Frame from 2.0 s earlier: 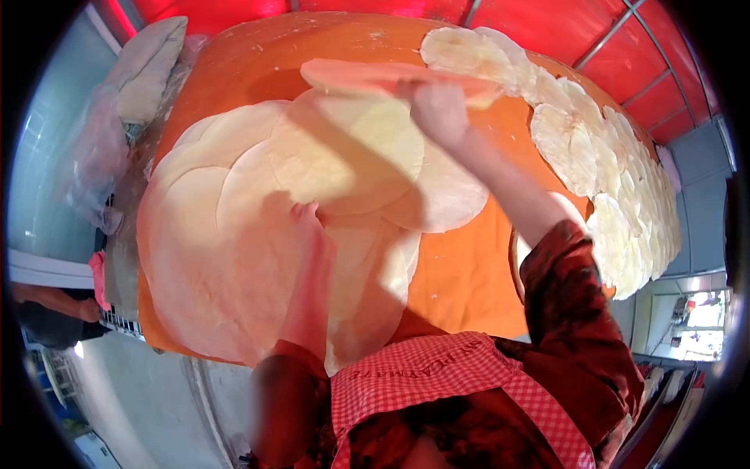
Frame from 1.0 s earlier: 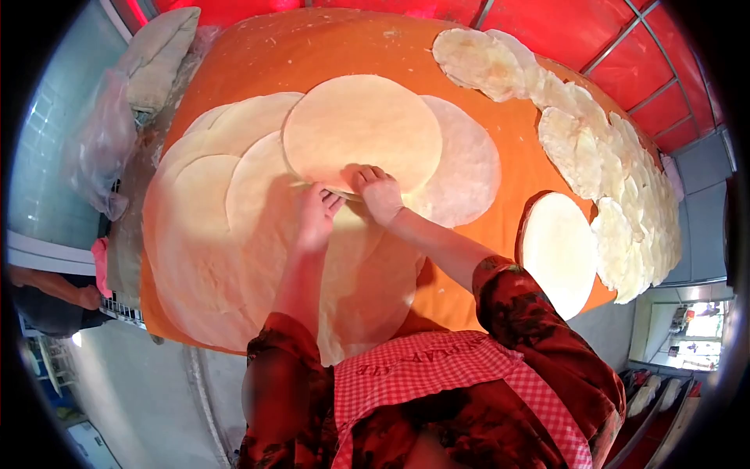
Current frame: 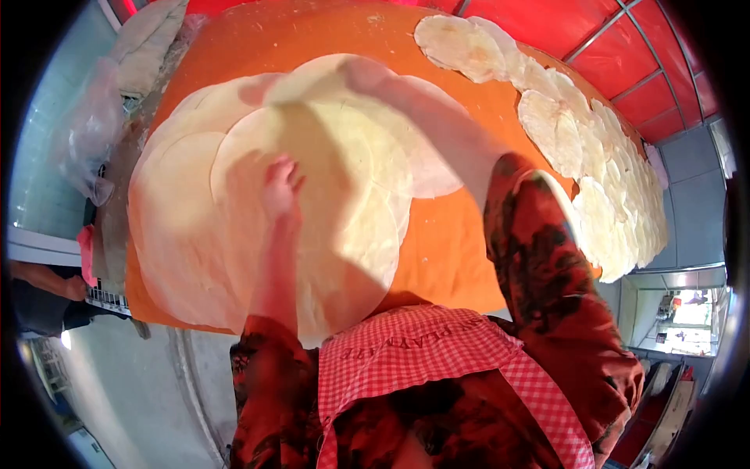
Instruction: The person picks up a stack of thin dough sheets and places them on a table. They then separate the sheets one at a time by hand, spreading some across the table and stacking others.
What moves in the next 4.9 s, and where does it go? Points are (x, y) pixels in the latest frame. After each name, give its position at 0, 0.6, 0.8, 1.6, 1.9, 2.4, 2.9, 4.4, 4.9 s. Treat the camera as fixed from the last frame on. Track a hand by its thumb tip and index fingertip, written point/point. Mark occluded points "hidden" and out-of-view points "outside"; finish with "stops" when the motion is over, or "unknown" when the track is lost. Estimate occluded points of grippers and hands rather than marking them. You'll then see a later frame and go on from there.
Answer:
stack of round dough sheets: (334, 80) (279, 166) (278, 175) (262, 136) (311, 241) (307, 253) (309, 260) (312, 263) (291, 223)
left hand: (282, 170)/(280, 160) (248, 246)/(250, 240) (251, 244)/(253, 238) (242, 299)/(232, 289) (272, 326)/(255, 318) (276, 329)/(266, 323) (274, 327)/(268, 322) (263, 314)/(265, 302) (256, 316)/(265, 292)
right hand: (349, 85)/(342, 82) (302, 218)/(297, 212) (288, 236)/(283, 228) (305, 189)/(286, 179) (338, 294)/(334, 289) (323, 318)/(320, 310) (322, 327)/(317, 319) (362, 303)/(346, 297) (353, 154)/(354, 139)

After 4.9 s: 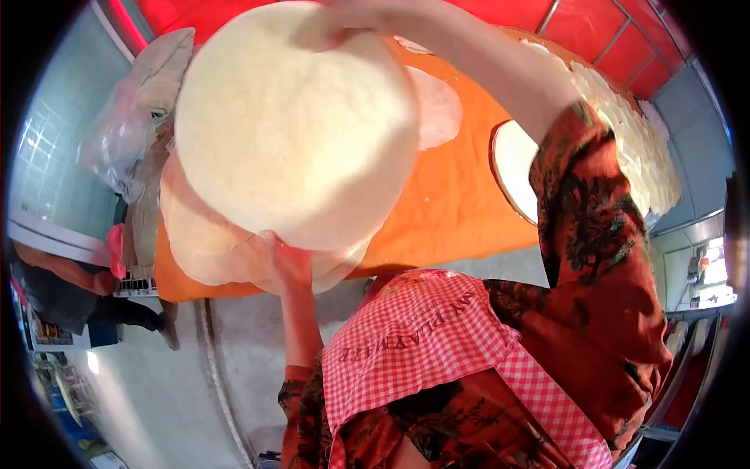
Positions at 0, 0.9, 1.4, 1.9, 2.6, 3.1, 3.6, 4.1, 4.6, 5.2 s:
stack of round dough sheets: (296, 125) (358, 193) (375, 208) (363, 186) (364, 192) (363, 191) (365, 189) (480, 135) (534, 177) (536, 177)
left hand: (271, 235)/(280, 220) (301, 215)/(297, 218) (340, 259)/(324, 242) (294, 214)/(289, 194) (310, 203)/(311, 199) (306, 201)/(300, 201) (307, 211)/(299, 199) (421, 139)/(404, 113) (508, 167)/(499, 160) (505, 173)/(490, 153)
right hand: (325, 55)/(326, 52) (415, 163)/(407, 161) (442, 184)/(429, 184) (432, 165)/(424, 160) (417, 159)/(423, 172) (422, 157)/(420, 164) (419, 168)/(425, 169) (537, 126)/(541, 130) (571, 181)/(570, 179) (583, 180)/(583, 180)

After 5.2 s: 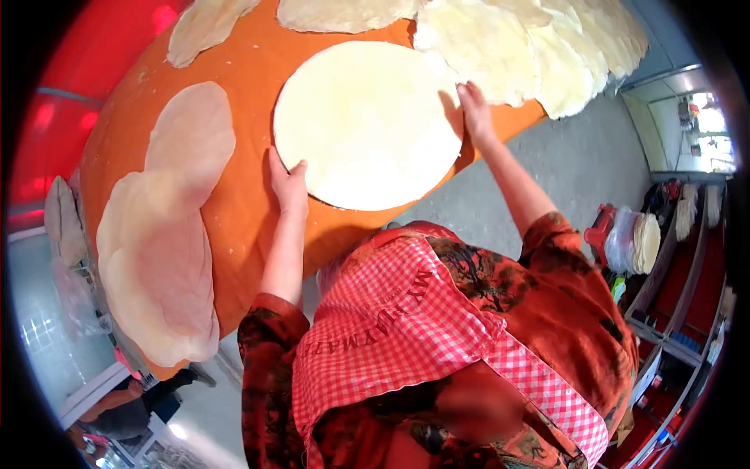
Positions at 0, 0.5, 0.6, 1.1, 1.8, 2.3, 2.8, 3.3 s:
stack of round dough sheets: (367, 124) (335, 126) stops
thin round dough sheet: (190, 141) (190, 141) (190, 141) (157, 136) (158, 229) (158, 229) (95, 227) (135, 287)
left hand: (302, 161)/(275, 148) (281, 189)/(264, 176) (263, 216)/(253, 204) (159, 313)/(156, 309) (149, 303)/(151, 299) (142, 297)/(144, 291) (142, 358)/(141, 354) (144, 355)/(144, 350)
right hand: (454, 88)/(464, 81) (314, 116)/(320, 85) (226, 186)/(212, 158) (113, 166)/(107, 160) (165, 276)/(157, 272) (156, 296)/(143, 283) (84, 290)/(80, 282) (147, 341)/(143, 339)

